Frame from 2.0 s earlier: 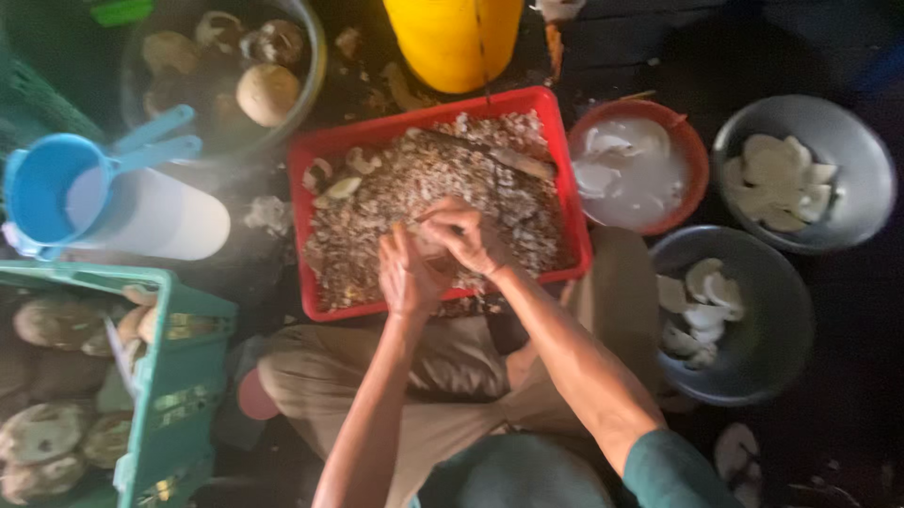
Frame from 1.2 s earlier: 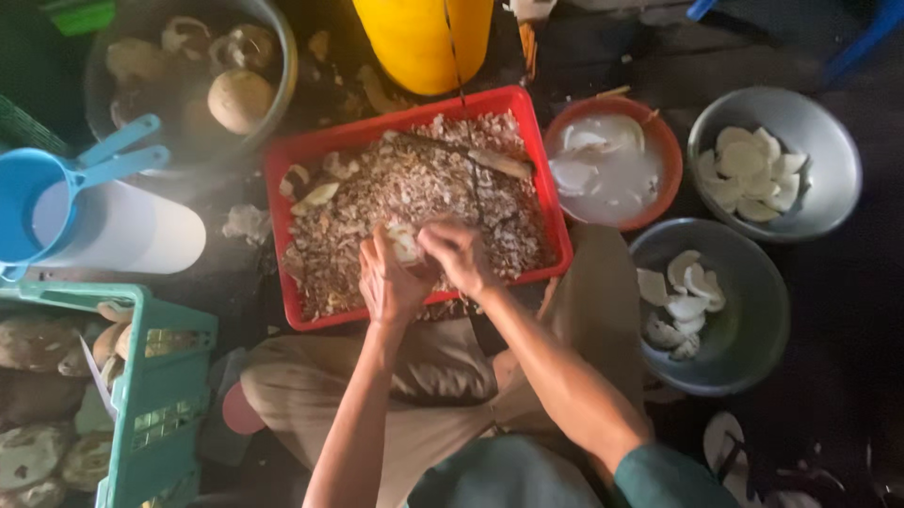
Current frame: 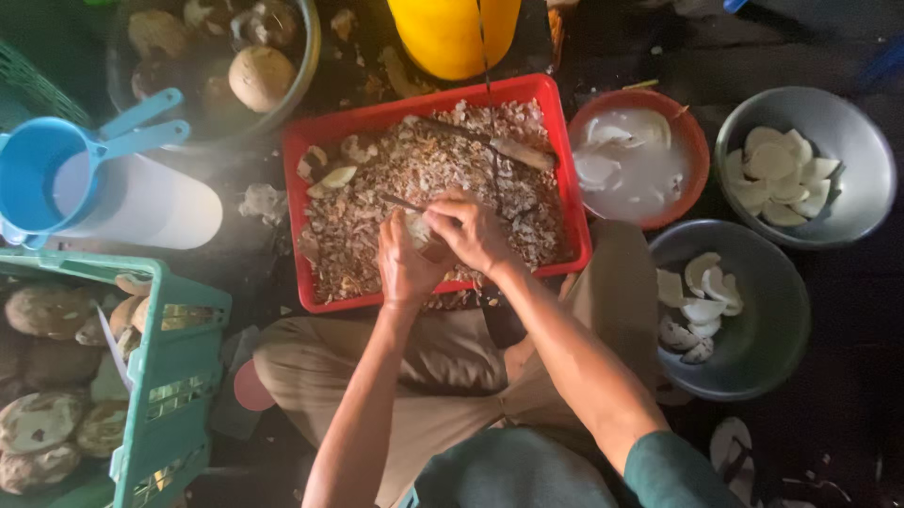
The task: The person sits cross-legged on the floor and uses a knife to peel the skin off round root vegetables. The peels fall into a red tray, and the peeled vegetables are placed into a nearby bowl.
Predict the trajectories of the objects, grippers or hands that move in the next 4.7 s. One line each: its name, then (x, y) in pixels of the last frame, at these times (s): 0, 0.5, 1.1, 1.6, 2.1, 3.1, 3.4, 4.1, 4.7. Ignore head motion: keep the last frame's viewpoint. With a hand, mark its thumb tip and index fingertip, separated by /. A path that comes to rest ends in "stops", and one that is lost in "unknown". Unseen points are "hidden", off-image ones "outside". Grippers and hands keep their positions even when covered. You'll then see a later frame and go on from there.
small paring knife: (415, 207) (418, 208) (430, 212) (429, 207) (451, 211) (394, 226) (401, 215) (426, 200) (408, 206)
left hand: (452, 249)/(399, 208) (448, 241)/(404, 209) (449, 246)/(403, 210) (449, 239)/(403, 209) (445, 271)/(383, 205) (449, 253)/(433, 224) (447, 249)/(412, 214) (440, 246)/(398, 211) (449, 249)/(409, 214)
right hand: (428, 219)/(427, 215) (435, 223)/(433, 217) (445, 225)/(442, 221) (445, 221)/(441, 218) (463, 224)/(458, 219) (417, 231)/(411, 221) (425, 227)/(419, 218) (439, 213)/(438, 215) (411, 218)/(410, 219)

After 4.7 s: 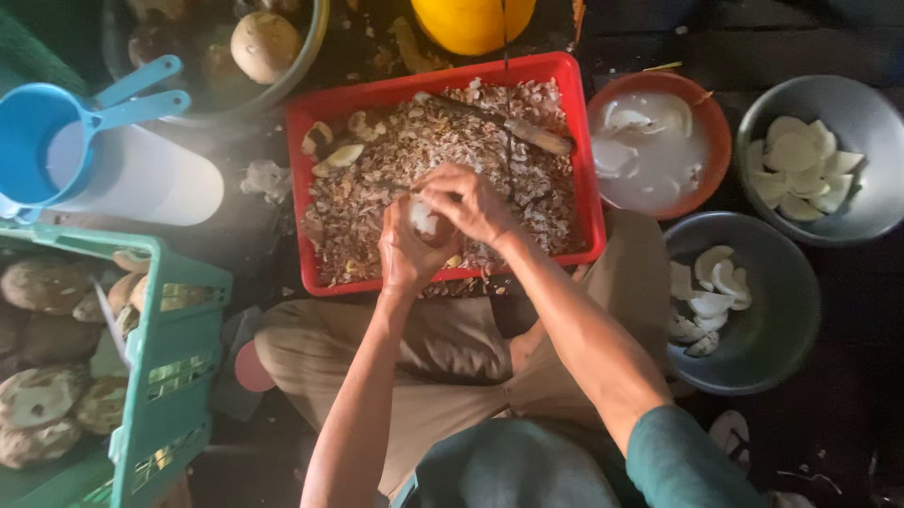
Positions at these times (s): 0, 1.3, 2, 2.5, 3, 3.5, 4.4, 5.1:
small paring knife: (412, 190) (430, 203) (437, 199) (428, 205) (424, 195) (430, 188) (433, 200) (418, 212)
left hand: (454, 236)/(413, 199) (449, 248)/(393, 189) (456, 244)/(422, 203) (459, 240)/(409, 197) (456, 232)/(420, 206) (446, 246)/(426, 203) (454, 243)/(422, 200) (450, 241)/(413, 190)
right hand: (416, 203)/(414, 204) (442, 217)/(438, 213) (443, 210)/(438, 201) (446, 219)/(440, 222) (439, 212)/(434, 207) (443, 200)/(442, 191) (437, 214)/(433, 212) (439, 224)/(437, 216)

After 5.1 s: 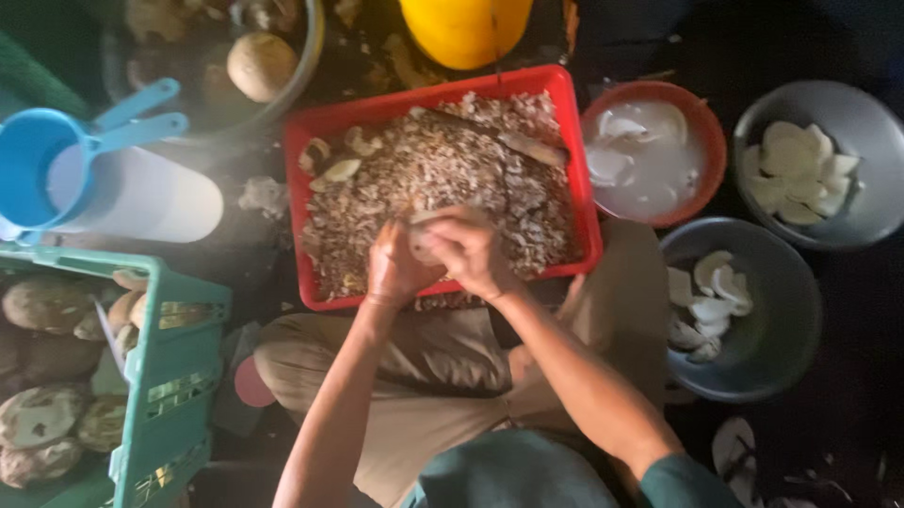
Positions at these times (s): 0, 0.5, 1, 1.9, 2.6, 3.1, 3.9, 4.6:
small paring knife: (417, 223) (411, 213) (414, 211) (428, 200) (471, 191) (415, 205) (440, 205) (416, 202)
left hand: (449, 252)/(411, 202) (456, 251)/(410, 222) (459, 255)/(401, 208) (454, 251)/(402, 207) (446, 254)/(401, 204) (446, 244)/(418, 215) stops
right hand: (437, 235)/(436, 227) (423, 227)/(415, 221) (434, 226)/(428, 222) (436, 217)/(434, 209) (480, 211)/(471, 206) (428, 221)/(428, 216) (447, 221)/(444, 217) (432, 217)/(430, 219)

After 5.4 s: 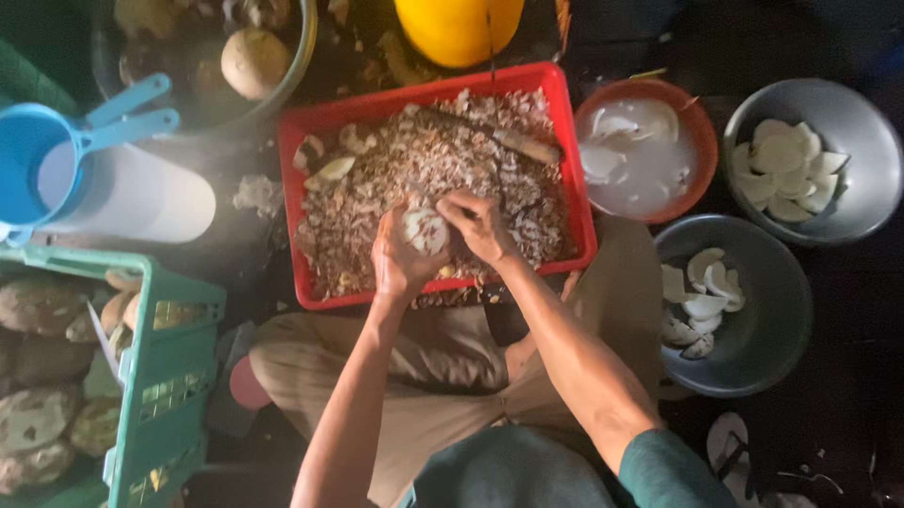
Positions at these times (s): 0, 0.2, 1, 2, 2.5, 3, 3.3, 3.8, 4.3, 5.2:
small paring knife: (431, 200) (397, 215) (420, 204) (422, 197) (404, 204) (412, 199) (441, 185) (473, 173) (425, 194) (417, 213)
left hand: (448, 242)/(406, 202) (450, 239)/(417, 211) (446, 238)/(405, 207) (448, 234)/(410, 197) (450, 242)/(412, 205) (438, 233)/(407, 207) (437, 264)/(424, 206) (436, 254)/(401, 204) (451, 244)/(406, 201) (452, 237)/(413, 205)
right hand: (436, 211)/(434, 209) (422, 219)/(419, 210) (432, 211)/(430, 210) (434, 208)/(430, 206) (421, 214)/(412, 213) (429, 215)/(424, 210) (452, 192)/(443, 190) (489, 191)/(483, 190) (435, 210)/(433, 209) (439, 222)/(437, 209)

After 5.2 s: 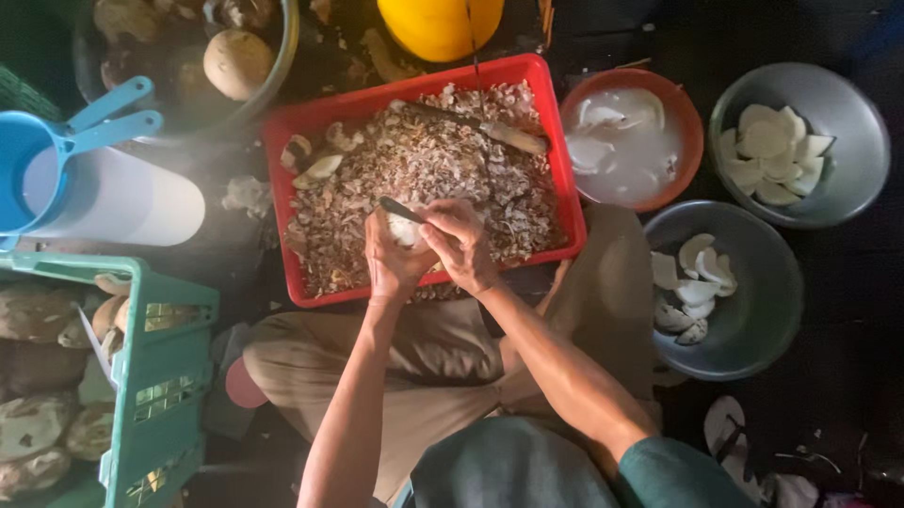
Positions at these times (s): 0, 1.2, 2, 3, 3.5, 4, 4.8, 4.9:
small paring knife: (407, 213) (457, 196) (446, 201) (396, 205) (408, 199) stops
left hand: (443, 236)/(402, 205) (423, 269)/(391, 190) (433, 250)/(391, 205) (444, 240)/(395, 211) (439, 240)/(394, 209) (432, 229)/(393, 215) (438, 226)/(391, 215) (432, 233)/(391, 212)
right hand: (429, 222)/(426, 208) (471, 208)/(466, 207) (455, 218)/(448, 218) (414, 216)/(414, 209) (422, 211)/(420, 210) (422, 213)/(418, 207) (422, 207)/(421, 212) (430, 211)/(422, 203)

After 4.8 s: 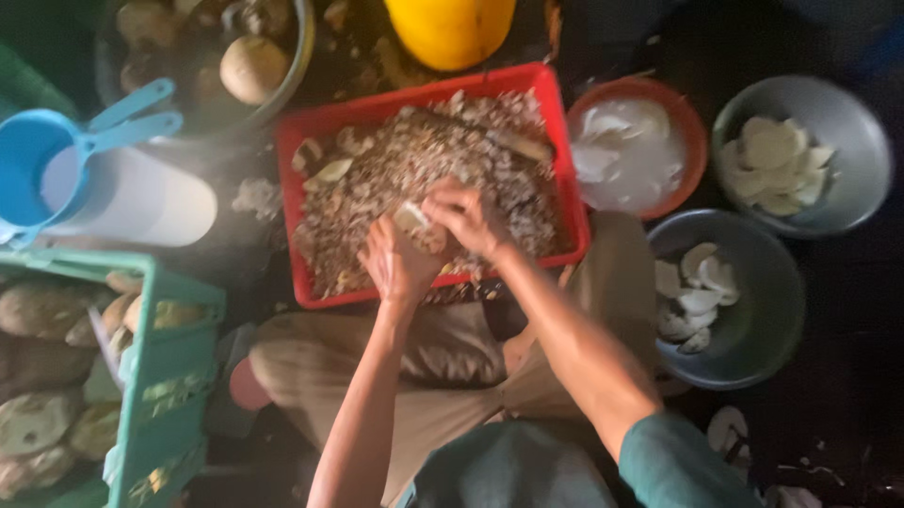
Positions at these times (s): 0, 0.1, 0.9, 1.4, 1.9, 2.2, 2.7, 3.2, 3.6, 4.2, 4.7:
small paring knife: (415, 200) (412, 202) (443, 191) (465, 179) (411, 190) (410, 203) (397, 205) (417, 198) (431, 187) (406, 198) (418, 199)
left hand: (441, 228)/(396, 217) (436, 235)/(396, 214) (434, 255)/(383, 198) (440, 263)/(408, 195) (439, 243)/(397, 206) (449, 241)/(398, 207) (441, 240)/(403, 210) (440, 238)/(401, 206) (431, 269)/(401, 195) (447, 245)/(399, 203) (448, 237)/(398, 205)
right hand: (426, 209)/(425, 214) (434, 213)/(427, 205) (454, 210)/(449, 199) (479, 199)/(473, 195) (419, 205)/(417, 204) (420, 215)/(422, 222) (420, 220)/(417, 213) (425, 214)/(425, 209) (449, 202)/(446, 195) (424, 210)/(422, 206) (432, 217)/(426, 208)

